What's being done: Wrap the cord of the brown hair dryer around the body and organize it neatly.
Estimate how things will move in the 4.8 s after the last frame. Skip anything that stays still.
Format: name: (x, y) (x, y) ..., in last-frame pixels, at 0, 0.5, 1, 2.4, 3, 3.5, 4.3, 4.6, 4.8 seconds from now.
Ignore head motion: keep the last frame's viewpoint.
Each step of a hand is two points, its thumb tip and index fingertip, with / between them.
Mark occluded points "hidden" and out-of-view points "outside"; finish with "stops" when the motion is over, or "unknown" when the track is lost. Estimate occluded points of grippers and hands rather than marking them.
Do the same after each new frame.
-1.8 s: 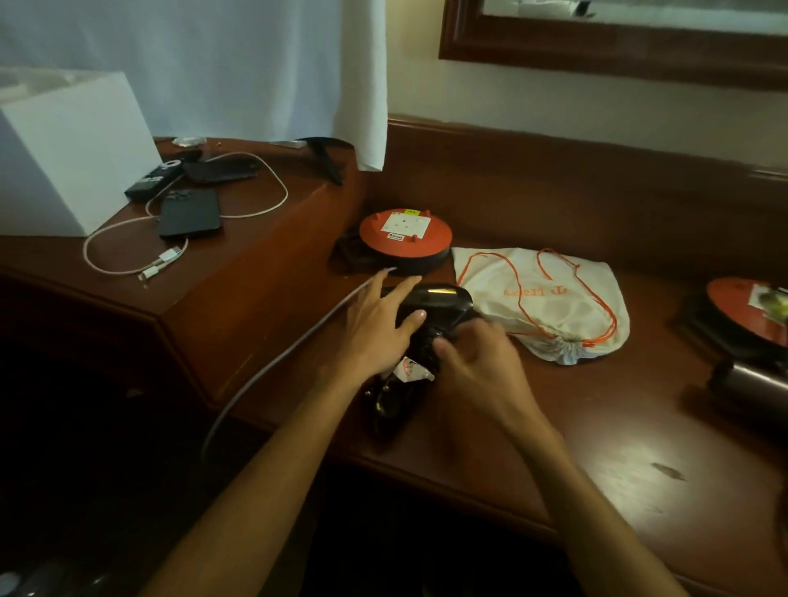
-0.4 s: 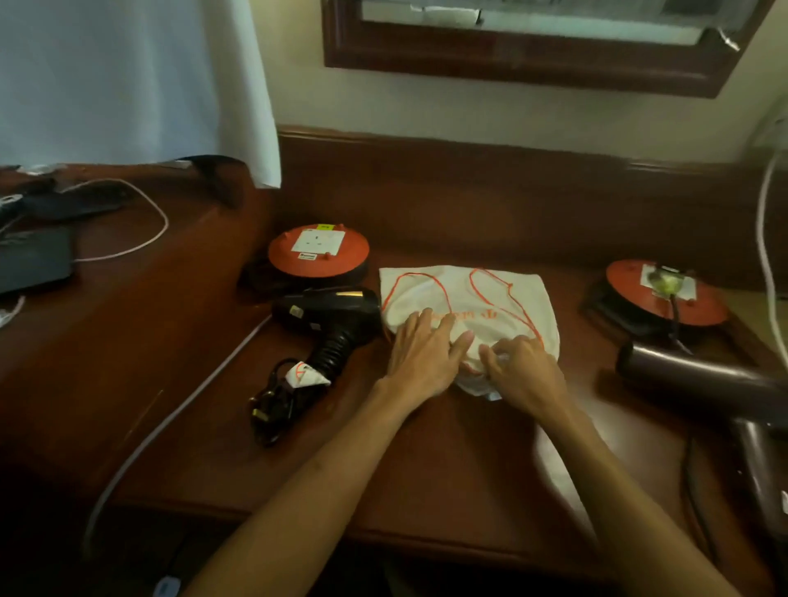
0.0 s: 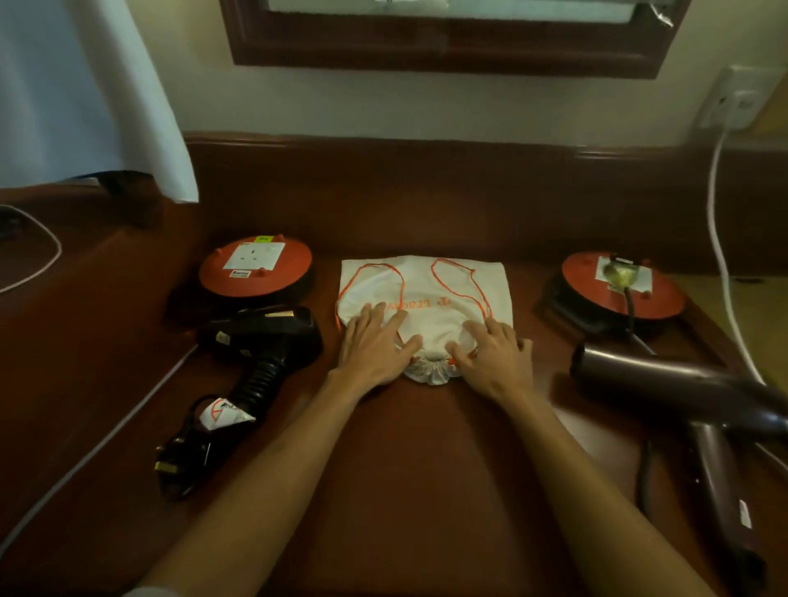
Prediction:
brown hair dryer with cord: (702, 400) (702, 400) (702, 400) (702, 400) (702, 400) (702, 402) (518, 401) (474, 406) (471, 414)
left hand: (420, 336)/(402, 309) (518, 303)/(507, 285) (639, 273)/(621, 248) (593, 284)/(573, 231) (547, 316)/(549, 296) (608, 386)/(606, 345) (571, 375)/(560, 324) (497, 378)/(494, 383) (482, 370)/(486, 386)
right hand: (452, 342)/(466, 323) (550, 297)/(559, 283) (658, 284)/(658, 273) (610, 236)/(628, 225) (558, 296)/(562, 290) (686, 487)/(723, 488) (608, 368)/(606, 325) (625, 321)/(642, 289) (593, 407)/(576, 398)

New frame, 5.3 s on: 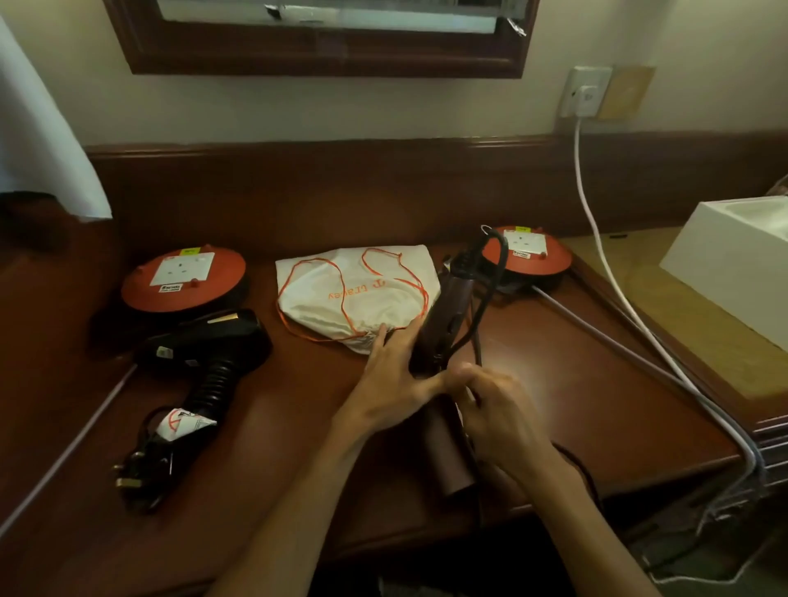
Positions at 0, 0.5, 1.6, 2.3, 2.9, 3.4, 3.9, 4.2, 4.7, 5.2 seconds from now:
brown hair dryer with cord: (433, 363) (436, 390) (440, 387) (415, 385) (427, 384) (407, 371) (429, 393) (439, 391) (417, 370) (417, 369)
left hand: (468, 360)/(451, 336) (454, 364)/(434, 333) (457, 402)/(467, 324) (441, 417)/(446, 353) (454, 404)/(468, 349) (436, 395)/(434, 340) (451, 418)/(458, 361) (449, 410)/(472, 348) (448, 396)/(449, 351) (446, 391)/(451, 348)
right hand: (447, 378)/(439, 383) (479, 404)/(455, 381) (483, 361)/(481, 382) (479, 386)/(486, 394) (474, 371)/(483, 392) (506, 440)/(479, 436) (466, 354)/(483, 360) (450, 360)/(467, 367) (453, 427)/(433, 388) (473, 442)/(447, 408)

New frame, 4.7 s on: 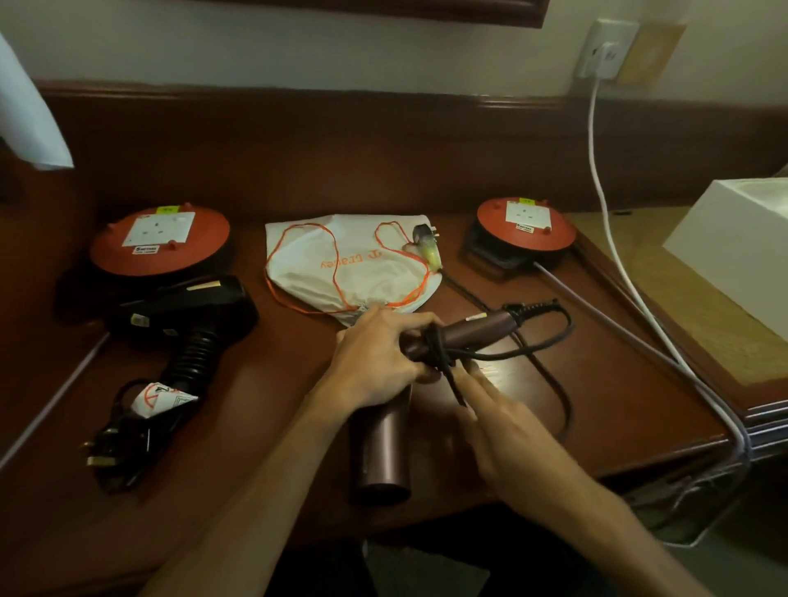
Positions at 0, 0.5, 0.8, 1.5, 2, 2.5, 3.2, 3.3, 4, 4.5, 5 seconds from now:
brown hair dryer with cord: (415, 348) (415, 348) (395, 356) (425, 367) (407, 349) (411, 370) (426, 362) (424, 358) (396, 355) (392, 361) (406, 347)
left hand: (446, 377)/(450, 329) (444, 371)/(451, 325) (420, 392)/(438, 331) (431, 386)/(460, 328) (430, 369)/(437, 303) (464, 407)/(457, 340) (464, 369)/(457, 307) (460, 361)/(455, 308) (448, 375)/(448, 330) (440, 379)/(444, 333) (442, 357)/(443, 300)
right hand: (451, 409)/(431, 368) (469, 422)/(444, 387) (468, 391)/(472, 406) (471, 351)/(487, 373) (487, 385)/(455, 371) (472, 377)/(482, 380) (461, 357)/(454, 367) (460, 356)/(455, 362) (463, 395)/(473, 407) (462, 347)/(481, 341) (427, 310)/(438, 323)

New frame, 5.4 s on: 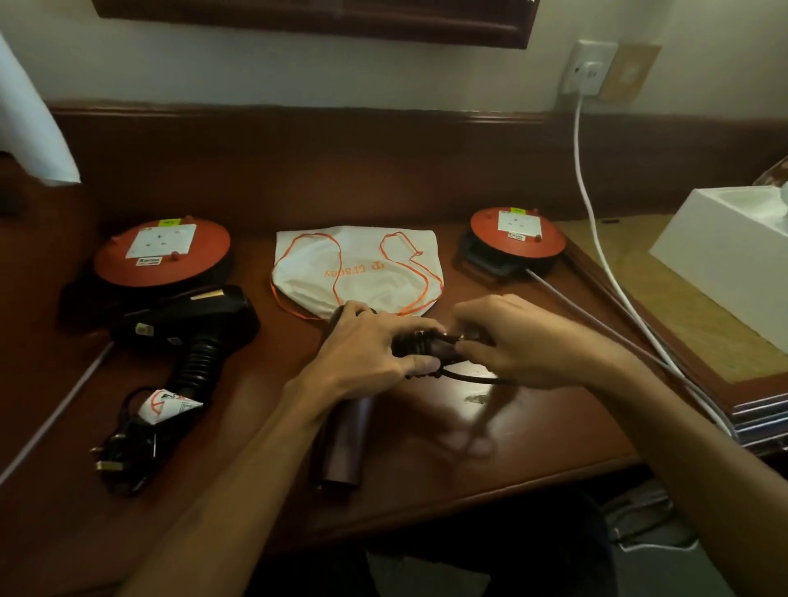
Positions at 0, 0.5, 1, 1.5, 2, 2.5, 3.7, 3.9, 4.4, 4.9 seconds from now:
brown hair dryer with cord: (404, 346) (381, 335) (370, 340) (424, 382) (346, 407) (346, 416) (370, 394) (378, 398) (379, 386) (377, 380)
left hand: (442, 357)/(445, 319) (426, 337)/(420, 299) (420, 362)/(415, 323) (454, 410)/(436, 339) (450, 378)/(449, 344) (448, 381)/(444, 351) (470, 330)/(464, 332) (469, 329)/(451, 320) (457, 296)/(446, 299) (448, 284)/(451, 304)
right hand: (456, 342)/(457, 346) (452, 385)/(432, 382) (440, 361)/(446, 365) (434, 341)/(421, 340) (461, 364)/(465, 358) (452, 417)/(456, 402) (481, 359)/(478, 324) (464, 357)/(479, 333) (476, 304)/(454, 313) (470, 299)/(453, 317)

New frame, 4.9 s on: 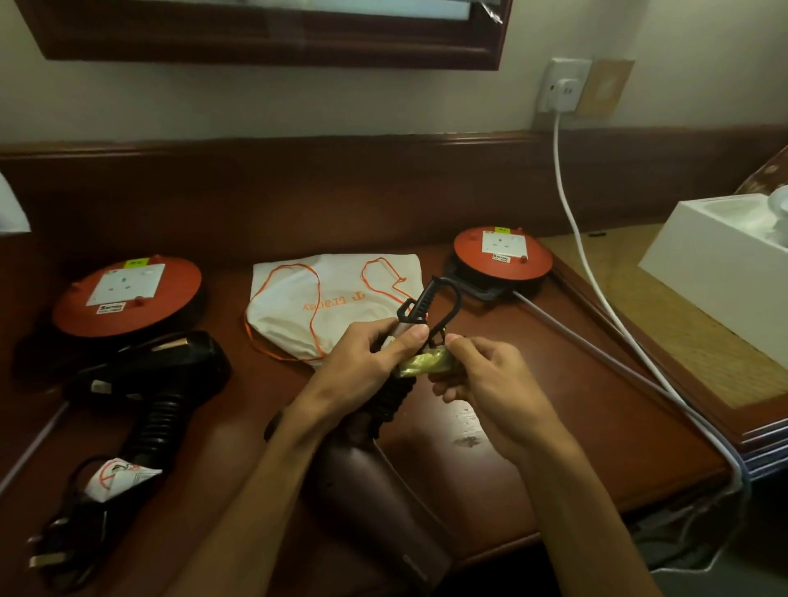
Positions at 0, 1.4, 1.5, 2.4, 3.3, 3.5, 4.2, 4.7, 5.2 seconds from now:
brown hair dryer with cord: (351, 437) (355, 437) (354, 437) (369, 443) (347, 426) (353, 429) (365, 404) (445, 384) (536, 332)
left hand: (424, 327)/(429, 347) (425, 318)/(431, 280) (418, 315)/(428, 281) (433, 319)/(445, 307) (459, 405)/(458, 347) (448, 427)/(470, 366) (380, 400)/(325, 335) (456, 402)/(407, 330) (528, 347)/(503, 290)
right hand: (450, 339)/(433, 358) (465, 344)/(456, 302) (466, 341)/(456, 302) (471, 353)/(456, 331) (474, 370)/(478, 334) (489, 411)/(476, 363) (464, 423)/(461, 395) (478, 453)/(475, 375) (539, 379)/(551, 333)

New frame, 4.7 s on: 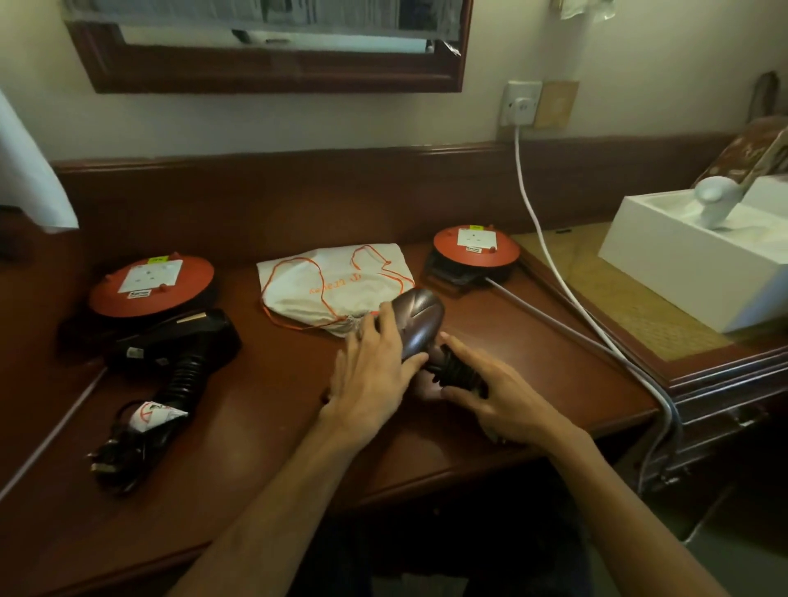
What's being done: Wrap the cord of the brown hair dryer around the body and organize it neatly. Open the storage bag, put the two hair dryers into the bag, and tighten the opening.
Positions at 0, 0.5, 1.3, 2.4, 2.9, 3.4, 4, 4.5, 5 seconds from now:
brown hair dryer with cord: (416, 335) (496, 302) (486, 301) (477, 301) stops
left hand: (426, 351)/(386, 296) (491, 316)/(471, 272) (384, 339)/(387, 329) (525, 373)/(544, 344) (437, 325)/(433, 283) (355, 329)/(344, 308) (340, 318)/(332, 313) (323, 313)/(318, 306) (331, 317)/(319, 315)
right hand: (446, 393)/(442, 330) (501, 341)/(511, 304) (524, 339)/(531, 320) (534, 385)/(550, 360) (491, 357)/(509, 308) (480, 325)/(486, 280) (339, 313)/(342, 308) (332, 309)/(336, 301) (335, 315)/(341, 310)

